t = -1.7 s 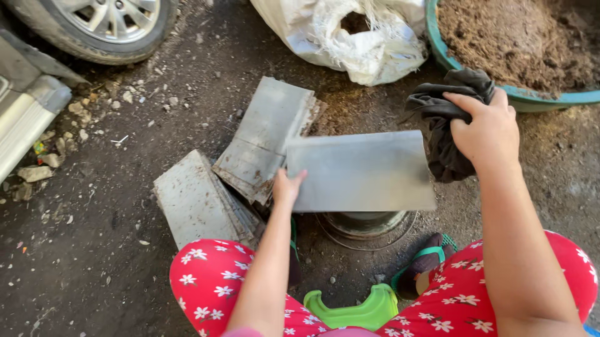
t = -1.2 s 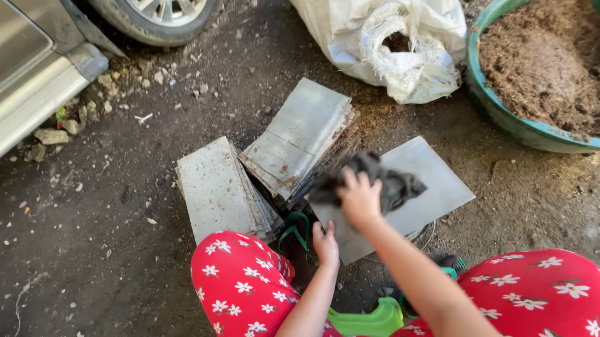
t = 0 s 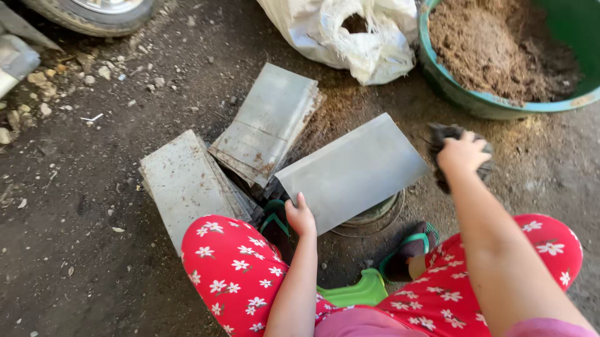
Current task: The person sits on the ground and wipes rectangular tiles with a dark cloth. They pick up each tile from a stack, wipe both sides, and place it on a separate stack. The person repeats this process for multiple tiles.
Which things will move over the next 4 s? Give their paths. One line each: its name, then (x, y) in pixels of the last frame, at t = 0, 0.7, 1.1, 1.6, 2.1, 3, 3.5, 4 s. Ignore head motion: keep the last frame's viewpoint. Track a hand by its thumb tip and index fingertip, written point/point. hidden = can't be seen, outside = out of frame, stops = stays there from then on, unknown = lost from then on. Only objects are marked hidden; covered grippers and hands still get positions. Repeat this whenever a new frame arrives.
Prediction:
dark cloth: (455, 154) (452, 100) (392, 156) (386, 162) (379, 170) stops
plain gray rectangular tile: (352, 174) (351, 163) (291, 130) (414, 131) (594, 328) hidden hidden hidden
gray rectangular tile with crease line: (264, 119) (264, 119) (264, 119) (264, 119) (264, 119) (264, 119) (267, 117) (275, 110)
left hand: (298, 193)/(295, 199) (290, 185)/(288, 187) (228, 191)/(234, 194) (314, 185)/(313, 170) (168, 124)/(178, 120) (251, 154)/(255, 160) (284, 163)/(268, 163) (299, 149)/(300, 152)
right hand: (442, 148)/(440, 138) (438, 119)/(430, 109) (396, 156)/(395, 140) (408, 188)/(403, 183) (569, 333)/(570, 325) unknown

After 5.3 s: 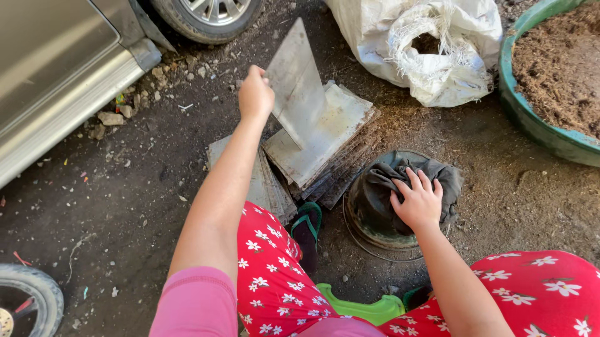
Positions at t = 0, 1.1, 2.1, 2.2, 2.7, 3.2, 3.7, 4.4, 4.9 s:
dark cloth: (412, 189) (426, 182) (361, 187) (362, 188) (519, 155) (411, 193) (530, 183) (376, 130) (427, 116)
gray rectangular tile with crease line: (296, 84) (328, 69) (411, 191) (410, 188) (402, 192) (395, 192) (390, 187) stops
left hand: (264, 78)/(261, 73) (273, 41)/(276, 34) (346, 203)/(350, 201) (346, 208)/(350, 205) (348, 208)/(349, 208) (341, 204)/(343, 208) (383, 256)/(385, 263) (326, 151)/(344, 155) (307, 102)/(306, 85)
right hand: (393, 193)/(396, 180) (424, 188)/(436, 168) (345, 202)/(347, 182) (347, 204)/(346, 189) (509, 143)/(520, 137) (404, 216)/(397, 204) (541, 177)/(542, 157) (394, 139)/(396, 118) (429, 123)/(429, 103)

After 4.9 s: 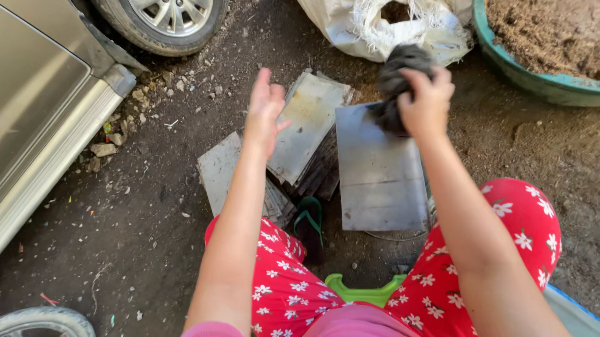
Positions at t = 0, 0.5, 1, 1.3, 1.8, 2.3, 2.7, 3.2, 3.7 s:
dark cloth: (403, 89) (493, 80) (360, 153) (369, 158) (491, 96) (393, 165) (546, 125) (366, 159) (557, 135)
gray rectangular tile with crease line: (380, 168) (378, 173) (390, 163) (381, 174) (387, 177) (395, 174) (394, 169) (401, 172) (400, 169)
left hand: (278, 100)/(275, 82) (365, 131)/(349, 110) (327, 174)/(322, 175) (326, 196)/(328, 194) (328, 200)/(334, 197) (340, 199)/(345, 196) (332, 190)/(333, 186) (348, 191)/(346, 184) (342, 177)/(345, 173)
right hand: (407, 96)/(403, 75) (504, 89)/(514, 59) (350, 159)/(344, 142) (347, 170)/(344, 160) (478, 95)/(485, 83) (380, 185)/(381, 182) (517, 119)/(518, 108) (350, 177)/(340, 161) (538, 108)/(533, 86)

